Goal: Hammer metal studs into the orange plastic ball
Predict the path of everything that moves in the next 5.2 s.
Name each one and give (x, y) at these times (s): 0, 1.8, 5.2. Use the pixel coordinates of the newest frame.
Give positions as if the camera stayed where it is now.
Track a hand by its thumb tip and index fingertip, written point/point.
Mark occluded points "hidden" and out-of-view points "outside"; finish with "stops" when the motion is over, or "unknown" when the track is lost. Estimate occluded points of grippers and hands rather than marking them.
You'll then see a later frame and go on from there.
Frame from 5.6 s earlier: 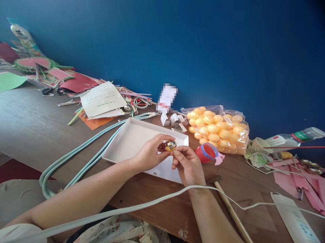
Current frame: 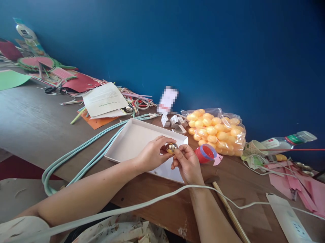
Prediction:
left hand: (174, 154)/(175, 144) (172, 150)/(171, 138) (173, 153)/(175, 141)

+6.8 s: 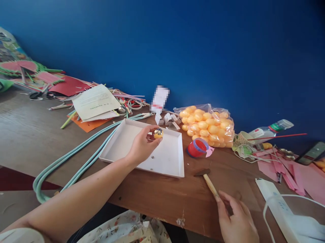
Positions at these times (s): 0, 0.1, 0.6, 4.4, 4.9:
orange plastic ball with metal studs: (158, 134) (157, 133) (159, 135) (166, 148) (167, 148)
small metal stud: (152, 157) (152, 157) hidden hidden (170, 153)
left hand: (161, 138)/(159, 128) (161, 138)/(158, 127) (161, 139)/(160, 129) (171, 156)/(171, 141) (170, 154)/(171, 142)
right hand: (218, 196)/(219, 192) (215, 190)/(215, 186) (158, 158)/(155, 156) unknown

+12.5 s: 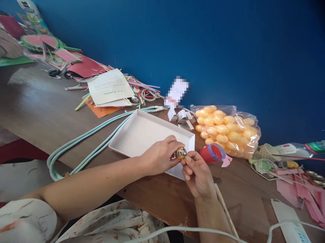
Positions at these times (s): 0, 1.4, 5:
right hand: (187, 157)/(190, 157) (193, 154)/(189, 149) unknown

